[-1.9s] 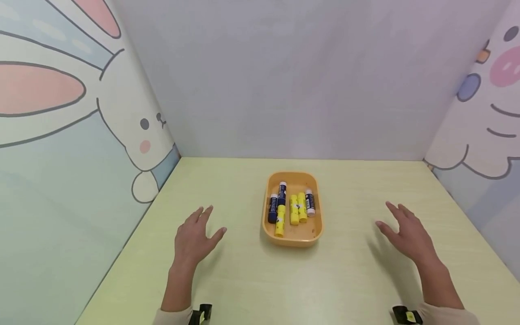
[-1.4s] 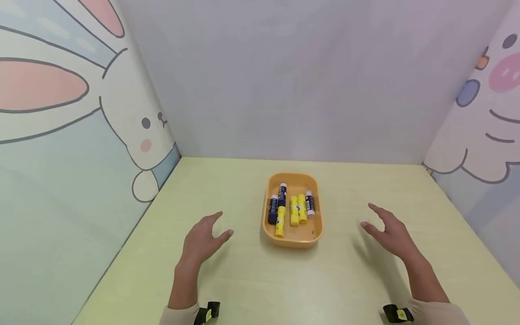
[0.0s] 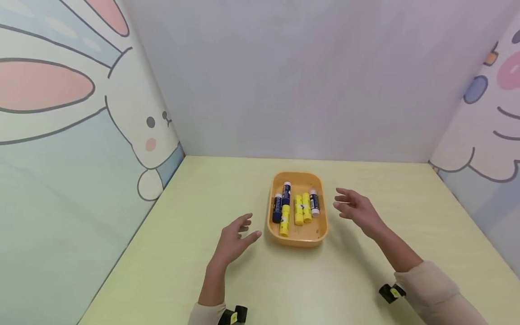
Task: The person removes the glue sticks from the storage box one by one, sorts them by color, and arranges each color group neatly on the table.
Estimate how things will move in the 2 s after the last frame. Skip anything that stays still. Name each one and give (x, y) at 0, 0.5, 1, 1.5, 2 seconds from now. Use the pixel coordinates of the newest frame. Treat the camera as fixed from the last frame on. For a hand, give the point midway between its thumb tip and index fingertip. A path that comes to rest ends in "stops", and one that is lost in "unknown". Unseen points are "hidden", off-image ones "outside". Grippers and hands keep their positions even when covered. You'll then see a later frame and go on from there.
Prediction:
left hand: (256, 226) (266, 224) (273, 222) (276, 220) (276, 219)
right hand: (337, 197) (325, 194) (315, 191) (305, 192) (302, 196)

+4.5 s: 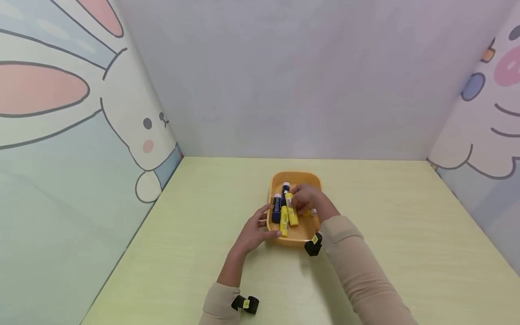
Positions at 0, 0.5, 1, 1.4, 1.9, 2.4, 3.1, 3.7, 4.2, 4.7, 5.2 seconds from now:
yellow glue stick: (292, 209) (294, 208) (297, 206) (302, 204) (308, 202) (320, 200) (335, 197) (337, 200) (332, 200) stops
right hand: (291, 202) (293, 200) (295, 198) (299, 196) (307, 194) (321, 191) (336, 189) (339, 193) (336, 194) stops

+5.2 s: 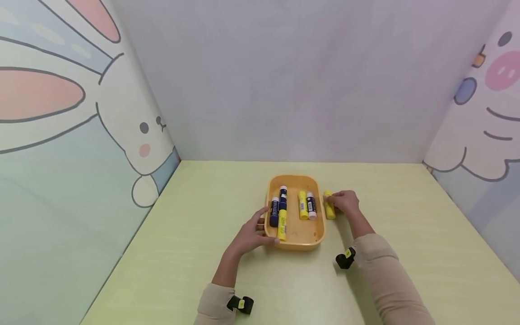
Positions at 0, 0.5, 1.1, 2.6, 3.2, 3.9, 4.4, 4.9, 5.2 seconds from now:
right hand: (332, 199) (335, 198) (335, 197) (324, 190) (316, 189) (305, 187) (291, 187) (284, 188) (283, 190)

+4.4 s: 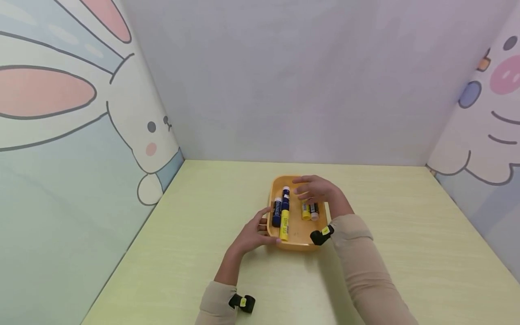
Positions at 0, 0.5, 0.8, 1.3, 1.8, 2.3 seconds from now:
right hand: (294, 187) (287, 189) (286, 190) (284, 194) (287, 195) (290, 194)

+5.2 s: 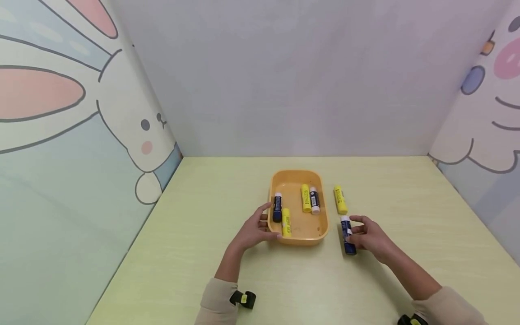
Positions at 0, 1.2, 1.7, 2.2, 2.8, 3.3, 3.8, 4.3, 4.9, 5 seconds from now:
right hand: (352, 231) (356, 228) (354, 213) (339, 202) (324, 192) (311, 186) (304, 183) (301, 184) stops

